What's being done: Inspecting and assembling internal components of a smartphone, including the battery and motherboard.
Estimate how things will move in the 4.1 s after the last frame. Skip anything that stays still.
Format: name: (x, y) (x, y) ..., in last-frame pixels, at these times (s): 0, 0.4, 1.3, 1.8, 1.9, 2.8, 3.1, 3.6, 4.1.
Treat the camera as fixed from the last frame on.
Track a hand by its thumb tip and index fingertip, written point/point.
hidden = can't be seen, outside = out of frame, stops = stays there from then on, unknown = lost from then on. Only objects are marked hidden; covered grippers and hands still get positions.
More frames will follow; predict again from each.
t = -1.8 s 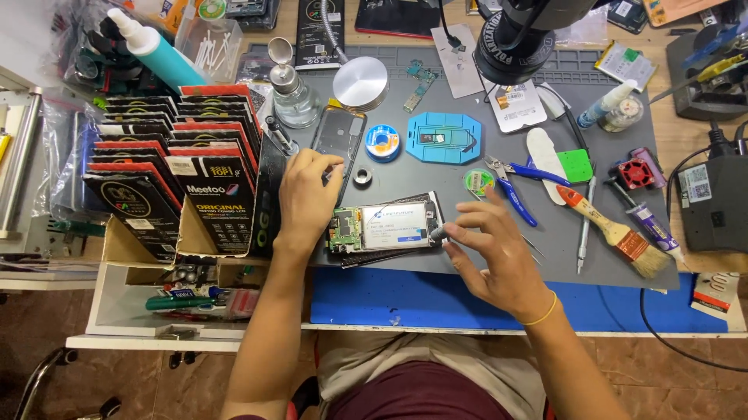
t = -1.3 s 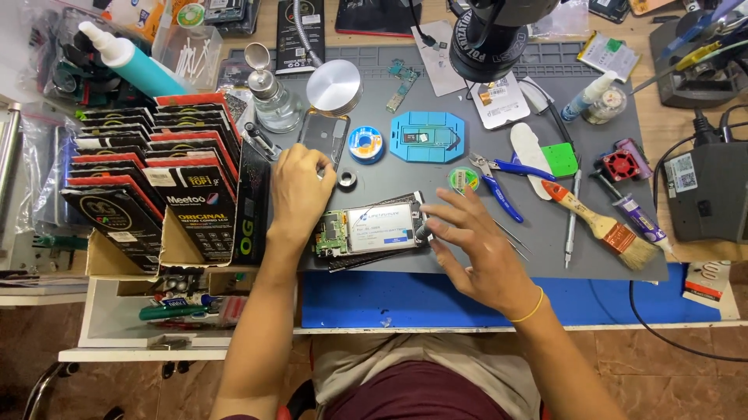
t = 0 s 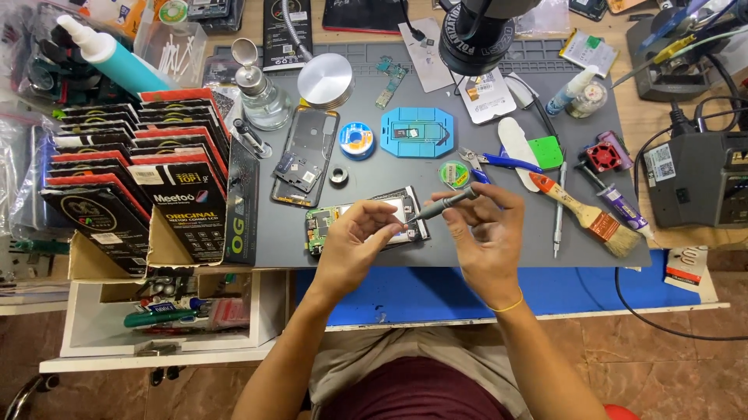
gray precision screwdriver: (439, 207) (443, 205) (423, 208) (419, 208) (420, 209) (423, 213) (422, 210) (448, 200) (445, 204)
left hand: (400, 231)/(398, 210) (399, 226)/(392, 207) (362, 207)/(364, 189) (307, 184)/(308, 171) (299, 179)/(299, 168) (325, 155)/(325, 152) (313, 151)/(310, 149) (399, 224)/(391, 208) (398, 220)/(388, 206)
right hand: (448, 213)/(477, 185) (452, 212)/(484, 186) (426, 217)/(437, 189) (423, 218)/(429, 191) (419, 218)/(428, 193) (431, 221)/(426, 205) (425, 219)/(427, 199) (448, 210)/(492, 178) (439, 218)/(485, 190)

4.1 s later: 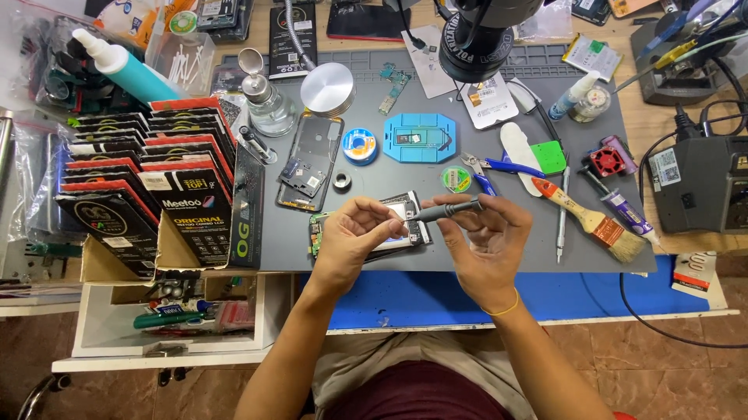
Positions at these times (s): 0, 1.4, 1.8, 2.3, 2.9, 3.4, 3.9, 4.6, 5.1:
gray precision screwdriver: (444, 210) (414, 218) (413, 219) (416, 217) (414, 219) (421, 220) (458, 201) (441, 209) (431, 191)
small black motherboard cover plate: (304, 177) (304, 177) (305, 174) (306, 171) (319, 139) stops
left hand: (399, 226)/(389, 211) (388, 248)/(409, 238) (327, 186)/(331, 170) (313, 184)/(297, 150) (302, 151)/(306, 144) (308, 184)/(305, 184) (340, 194)/(335, 190) (390, 221)/(387, 210) (382, 223)/(388, 208)
right hand: (438, 223)/(483, 196) (416, 222)/(405, 200) (422, 227)/(410, 207) (422, 224)/(410, 201) (418, 224)/(411, 204) (422, 228)/(431, 205) (456, 211)/(476, 181) (433, 223)/(480, 192) (426, 205)/(444, 176)

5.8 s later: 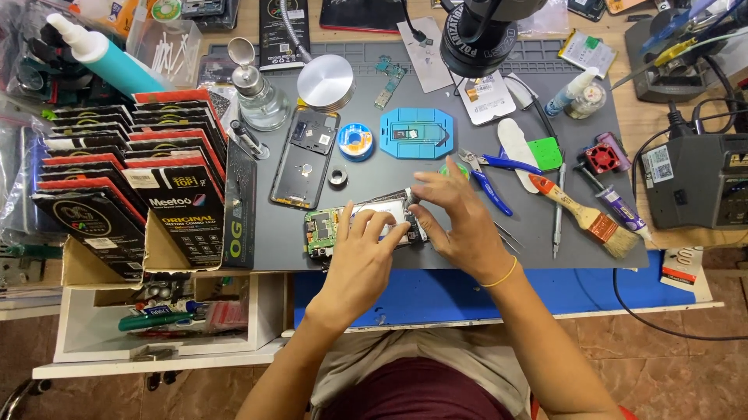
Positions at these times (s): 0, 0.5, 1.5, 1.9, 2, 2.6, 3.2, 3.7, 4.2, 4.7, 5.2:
gray precision screwdriver: (413, 196) (418, 194) (416, 196) (458, 174) (450, 186) (446, 189) (449, 188) (440, 168) (433, 169) (434, 173) (420, 173)
left hand: (384, 243)/(404, 227) (384, 245)/(405, 227) (385, 246)/(406, 227) (388, 238)/(402, 218) (396, 230)/(404, 208) (287, 171)/(289, 165) (297, 161)/(295, 162) (387, 201)/(377, 188) (386, 200)/(377, 189) (389, 201)/(376, 189) (377, 211)/(390, 203)
right hand: (410, 206)/(411, 185) (414, 205)/(414, 182) (415, 204)/(414, 185) (454, 188)/(467, 167) (447, 195)/(455, 174) (444, 201)/(453, 180) (445, 200)/(454, 176) (434, 188)/(482, 142) (426, 188)/(473, 143) (422, 193)/(473, 149) (418, 190)/(436, 153)

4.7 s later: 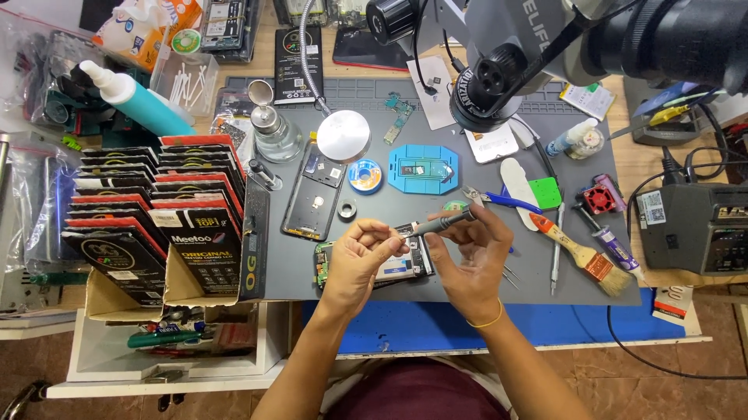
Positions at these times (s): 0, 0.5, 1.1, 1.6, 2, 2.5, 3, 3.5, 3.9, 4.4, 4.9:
gray precision screwdriver: (442, 222) (428, 218) (419, 221) (418, 229) (419, 230) (421, 230) (426, 214) (443, 227) stops
opened smartphone with white battery: (372, 259) (372, 259) (372, 259) (372, 259) (372, 259) (372, 259) (372, 259) (371, 265) (372, 274) (383, 296) (382, 285)
flat black pad with white edge: (394, 280) (394, 280) (394, 280) (394, 280) (394, 280) (394, 280) (394, 280) (380, 309) (365, 314) (360, 306) (367, 282)
left hand: (398, 242)/(385, 228) (385, 248)/(398, 242) (392, 260)/(411, 250) (391, 263)/(411, 251) (389, 261)/(411, 244) (390, 264)/(412, 243) (399, 286)/(417, 264) (386, 322)/(387, 309) (371, 310)/(380, 308) (382, 343)/(355, 303) (376, 315)/(351, 271)
right hand: (430, 238)/(479, 203) (425, 232)/(443, 203) (418, 235)/(423, 207) (426, 234)/(418, 218) (426, 237)/(417, 219) (417, 236)/(414, 219) (442, 229)/(426, 207) (384, 253)/(379, 238) (389, 255)/(394, 255) (416, 298)/(410, 283) (414, 321)/(404, 303)

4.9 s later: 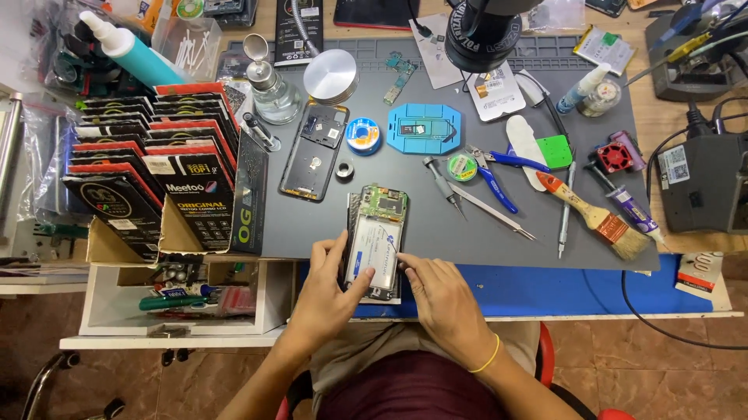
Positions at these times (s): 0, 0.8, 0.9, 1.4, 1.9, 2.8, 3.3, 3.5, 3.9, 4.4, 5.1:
gray precision screwdriver: (443, 184) (445, 182) (447, 179) (491, 153) (485, 148) stops
opened smartphone with white battery: (378, 241) (397, 224) (399, 224) (408, 224) (426, 201) (418, 198) stops
flat black pad with white edge: (354, 224) (389, 195) (393, 194) (416, 195) (433, 171) (419, 170) stops
metal tweezers: (491, 211) (530, 238) (529, 233) (523, 205) (516, 175) (511, 197) stops
blue-handled cutting pliers: (498, 169) (498, 169) (503, 163) (522, 152) stops
small green solder wick spool: (462, 167) (462, 167) (462, 167) (503, 138) (500, 132) stops
left hand: (369, 270)/(347, 229) (393, 264)/(365, 205) (393, 263)/(369, 203) (391, 257)/(383, 195) (408, 232)/(400, 171) (351, 231)/(373, 221) (356, 236)/(379, 225) (358, 237)/(381, 226) (360, 243)/(382, 228) (359, 241)/(380, 226) (368, 239)/(380, 227)
right hand: (407, 276)/(399, 259) (457, 198)/(466, 197) (462, 198)/(472, 202) (501, 171)/(511, 178) (516, 174)/(504, 161) (398, 223)/(402, 223) (397, 219)/(400, 217) (395, 217)/(400, 214) (386, 207)/(390, 206) (394, 213)/(396, 211) (384, 217)/(393, 216)

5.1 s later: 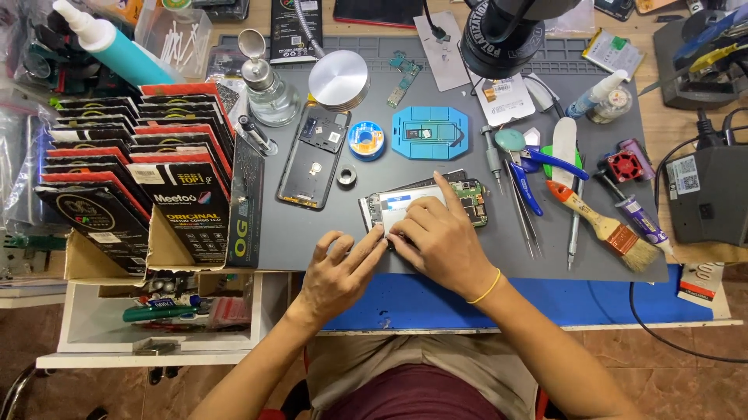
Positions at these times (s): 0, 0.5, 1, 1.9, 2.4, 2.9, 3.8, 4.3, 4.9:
left hand: (372, 253)/(385, 240) (369, 253)/(385, 238) (367, 255)/(388, 239) (369, 269)/(387, 242) (369, 273)/(389, 240) (370, 273)/(389, 241) (378, 271)/(399, 240) (381, 270)/(400, 242) (385, 270)/(404, 239)
right hand: (390, 230)/(399, 229) (394, 233)/(401, 232) (406, 241)/(402, 239) (405, 239)/(402, 238) (407, 239)/(404, 238) (404, 238)/(405, 236) (416, 231)/(416, 231) (423, 230)/(423, 230) (442, 232)/(438, 230)

